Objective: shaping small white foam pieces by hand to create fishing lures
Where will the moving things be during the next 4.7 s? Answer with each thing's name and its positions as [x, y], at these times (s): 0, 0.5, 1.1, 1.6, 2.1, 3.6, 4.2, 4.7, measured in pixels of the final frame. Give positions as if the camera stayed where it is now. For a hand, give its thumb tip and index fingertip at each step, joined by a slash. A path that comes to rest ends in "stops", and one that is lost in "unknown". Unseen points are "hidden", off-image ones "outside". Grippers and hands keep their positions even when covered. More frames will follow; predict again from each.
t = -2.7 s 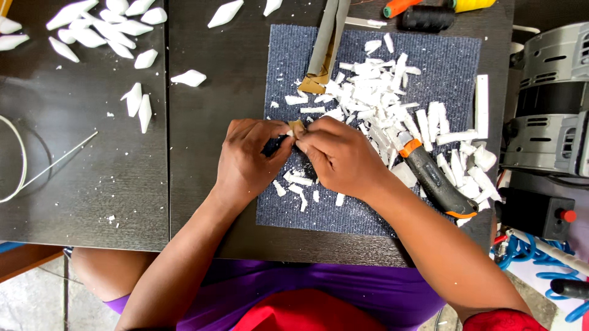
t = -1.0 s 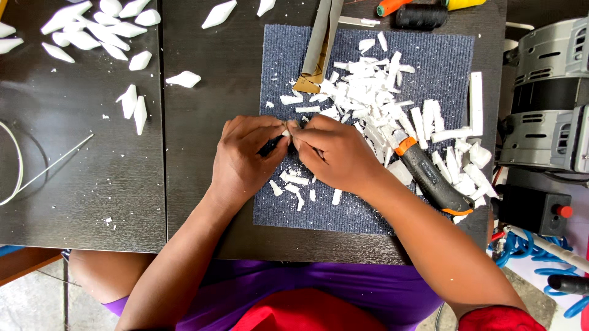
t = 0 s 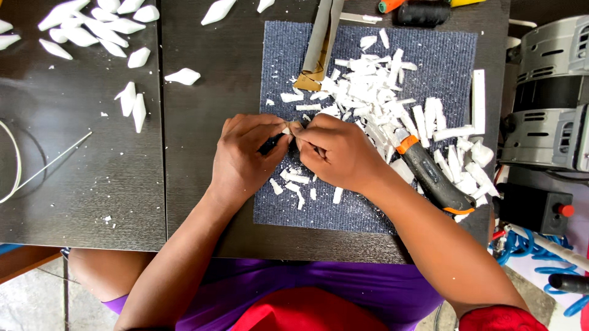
right hand: [304, 143]/[296, 143] [303, 143]/[293, 144] [303, 136]/[295, 139] [303, 142]/[295, 143] [305, 135]/[295, 130] [299, 139]/[285, 136] [302, 133]/[291, 135] [305, 135]/[290, 141]

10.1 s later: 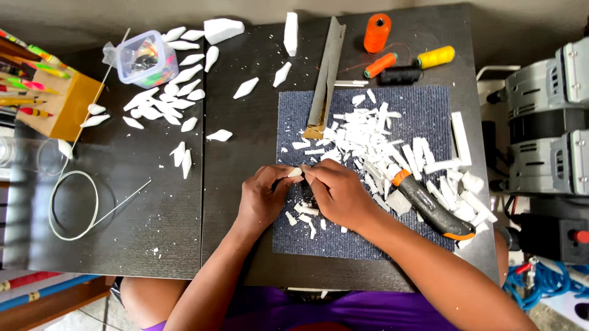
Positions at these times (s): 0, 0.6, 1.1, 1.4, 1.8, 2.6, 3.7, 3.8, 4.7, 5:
small white teardrop foam lure body: [294, 172] [292, 170] [290, 170] [286, 165] [293, 176] [318, 170] [323, 164] [320, 164] [301, 175] [301, 175]
small piece of sandpaper: [304, 169] [300, 170] [303, 166] [304, 162] [294, 171] [292, 178] [300, 155] [299, 156] [295, 177] [293, 177]
left hand: [298, 177]/[292, 175] [294, 175]/[287, 172] [290, 173]/[290, 162] [283, 170]/[286, 160] [289, 177]/[289, 170] [290, 177]/[290, 171] [300, 180]/[303, 172] [300, 179]/[302, 172] [297, 178]/[311, 163] [296, 179]/[310, 161]
right hand: [313, 175]/[301, 173] [310, 174]/[299, 171] [316, 169]/[307, 162] [316, 166]/[310, 156] [304, 180]/[298, 159] [319, 179]/[321, 172] [325, 180]/[323, 151] [321, 177]/[318, 152] [302, 180]/[304, 172] [304, 177]/[302, 169]

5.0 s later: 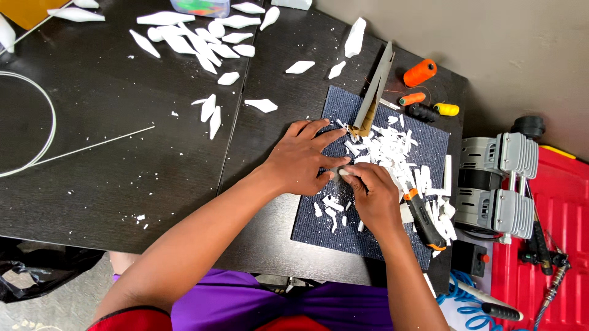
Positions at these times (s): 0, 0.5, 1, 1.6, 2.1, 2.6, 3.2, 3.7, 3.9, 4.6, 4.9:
right hand: [345, 175]/[347, 167] [346, 177]/[344, 170] [343, 181]/[345, 169] [344, 177]/[345, 171] [344, 176]/[343, 171] [344, 177]/[344, 171] [348, 171]/[342, 174] [349, 169]/[340, 175] [351, 170]/[340, 176] [347, 170]/[342, 179] [347, 173]/[340, 183]

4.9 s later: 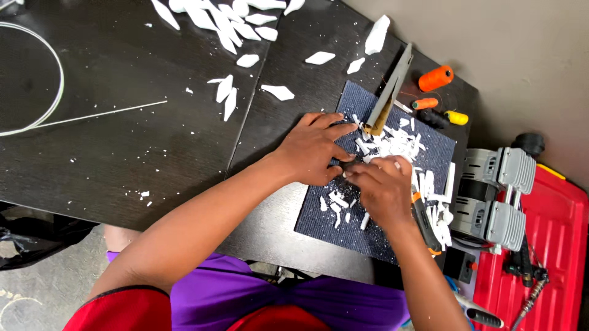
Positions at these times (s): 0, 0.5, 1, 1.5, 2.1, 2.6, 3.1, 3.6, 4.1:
small white teardrop foam lure body: [347, 174] [346, 173] [345, 174] [346, 175] [353, 168] hidden hidden hidden [368, 188]
right hand: [356, 170]/[348, 179] [357, 169]/[349, 177] [353, 170]/[350, 179] [353, 171]/[351, 180] [360, 161]/[356, 172] [362, 163]/[357, 173] [360, 167]/[355, 177] [357, 170]/[351, 180] [374, 186]/[369, 171]

